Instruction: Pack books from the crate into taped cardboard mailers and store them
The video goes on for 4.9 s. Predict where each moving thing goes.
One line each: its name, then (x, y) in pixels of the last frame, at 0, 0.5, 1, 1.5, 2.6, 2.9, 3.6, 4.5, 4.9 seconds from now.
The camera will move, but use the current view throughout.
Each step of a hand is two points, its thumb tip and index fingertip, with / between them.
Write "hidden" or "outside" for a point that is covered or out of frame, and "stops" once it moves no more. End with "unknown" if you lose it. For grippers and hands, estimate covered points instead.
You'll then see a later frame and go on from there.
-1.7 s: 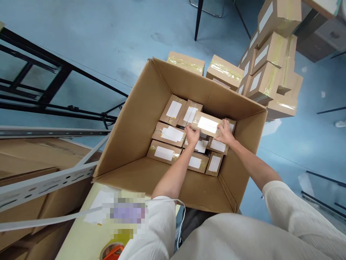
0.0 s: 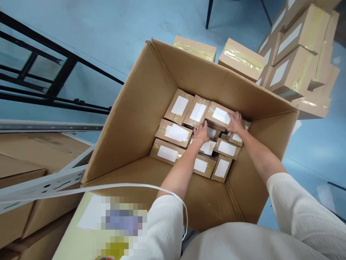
orange and blue tape dispenser: outside outside outside outside outside outside (129, 234) hidden hidden
left hand: (209, 136)/(205, 120) (207, 138)/(206, 123) (205, 144)/(204, 129) (195, 175)/(194, 153) outside outside outside outside outside
right hand: (226, 128)/(228, 112) (223, 128)/(228, 113) (228, 133)/(232, 126) (231, 167)/(230, 157) outside outside outside unknown

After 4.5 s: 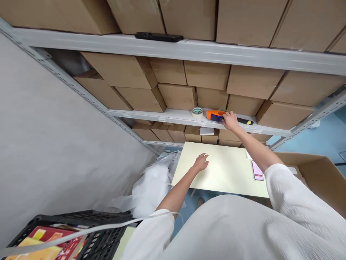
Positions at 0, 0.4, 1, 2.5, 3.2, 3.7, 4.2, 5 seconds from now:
thin yellow-orange book: (35, 251) (35, 251) (35, 251) outside (53, 251) (143, 185) (198, 178) (201, 164)
left hand: (207, 161)/(208, 156) (199, 161)/(201, 155) (191, 166)/(191, 158) outside outside (141, 205)/(145, 193) (189, 173)/(192, 172) (194, 169)/(196, 166)
right hand: (222, 119)/(221, 116) (221, 122)/(221, 115) (205, 152)/(201, 149) outside (59, 244)/(54, 241) (151, 183)/(147, 181) (200, 169)/(196, 169) (209, 172)/(208, 169)

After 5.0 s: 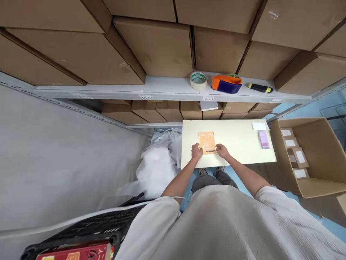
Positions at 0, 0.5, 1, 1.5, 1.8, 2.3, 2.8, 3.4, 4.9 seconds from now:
thin yellow-orange book: (207, 142) (207, 143) (211, 141) (202, 142) (202, 142) (206, 142) (199, 141) (196, 138) (190, 130)
left hand: (200, 148)/(201, 144) (204, 152)/(203, 146) (211, 145)/(210, 143) (195, 147)/(196, 142) (197, 150)/(197, 143) (204, 149)/(202, 143) (196, 140)/(195, 139) (195, 157)/(196, 147) (220, 142)/(221, 134)
right hand: (217, 149)/(215, 146) (215, 148)/(214, 145) (214, 146)/(213, 143) (209, 150)/(208, 148) (210, 150)/(208, 147) (209, 148)/(210, 146) (205, 145)/(204, 146) (205, 158)/(201, 151) (250, 130)/(245, 126)

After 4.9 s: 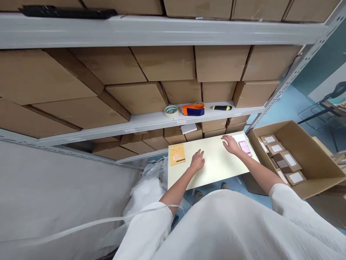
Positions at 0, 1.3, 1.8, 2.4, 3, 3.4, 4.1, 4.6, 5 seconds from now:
orange and blue tape dispenser: (194, 110) (194, 110) (194, 110) (194, 110) (194, 110) (193, 110) (211, 126) (229, 153) (230, 154)
black and yellow utility knife: (222, 108) (232, 109) (238, 148) (238, 153) (240, 155) stops
left hand: (203, 159)/(203, 152) (220, 156)/(220, 150) (224, 161)/(224, 156) (222, 164)/(222, 160) (207, 160)/(208, 155) (195, 162)/(197, 157) (205, 161)/(208, 157) (213, 167)/(215, 163) (214, 167)/(216, 164)
right hand: (224, 141)/(220, 139) (237, 116)/(235, 112) (239, 155)/(239, 153) (240, 159)/(238, 156) (212, 125)/(210, 120) (199, 112)/(196, 108) (214, 134)/(214, 131) (229, 158)/(229, 156) (230, 159)/(230, 157)

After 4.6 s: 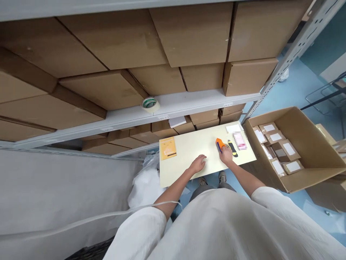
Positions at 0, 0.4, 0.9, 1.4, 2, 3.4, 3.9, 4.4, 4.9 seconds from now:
translucent white foam wrap sheet: hidden hidden hidden hidden hidden (129, 189) (112, 193) (138, 167) (176, 156)
left hand: (203, 162)/(207, 158) (205, 162)/(208, 158) (193, 170)/(193, 164) (166, 197)/(165, 189) (149, 199)/(146, 194) (146, 190)/(143, 188) (131, 189)/(123, 185) (147, 174)/(146, 166) (172, 171)/(173, 162)
right hand: (221, 152)/(221, 149) (222, 153)/(223, 151) (203, 154)/(201, 152) (172, 181)/(170, 180) (144, 188)/(142, 189) (128, 186)/(127, 189) (121, 178)/(114, 182) (155, 159)/(143, 160) (200, 154)/(193, 153)

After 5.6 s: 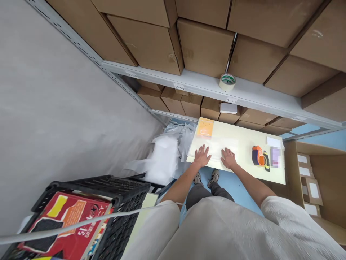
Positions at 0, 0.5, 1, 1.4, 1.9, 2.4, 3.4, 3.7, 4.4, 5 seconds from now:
thin yellow-orange book: (205, 129) (205, 129) (204, 128) (204, 128) (208, 121) (221, 146) (220, 143) (219, 143) (219, 143) (232, 143)
translucent white foam wrap sheet: (214, 148) (211, 150) (211, 148) (211, 148) (211, 148) (211, 148) (215, 144) (209, 143) (208, 143) (217, 142)
left hand: (209, 157)/(209, 147) (201, 158)/(200, 147) (202, 159)/(204, 147) (202, 158)/(204, 148) (203, 158)/(203, 146) (208, 153)/(211, 144) (223, 160)/(227, 151) (216, 154)/(219, 146) (215, 156)/(217, 150) (226, 158)/(231, 151)
right hand: (222, 158)/(222, 151) (218, 149)/(218, 145) (206, 134)/(213, 132) (205, 135)/(212, 133) (212, 128)/(216, 127) (226, 152)/(229, 151) (234, 152)/(236, 151) (224, 151)/(223, 148) (225, 151)/(226, 149) (235, 149)/(237, 148)

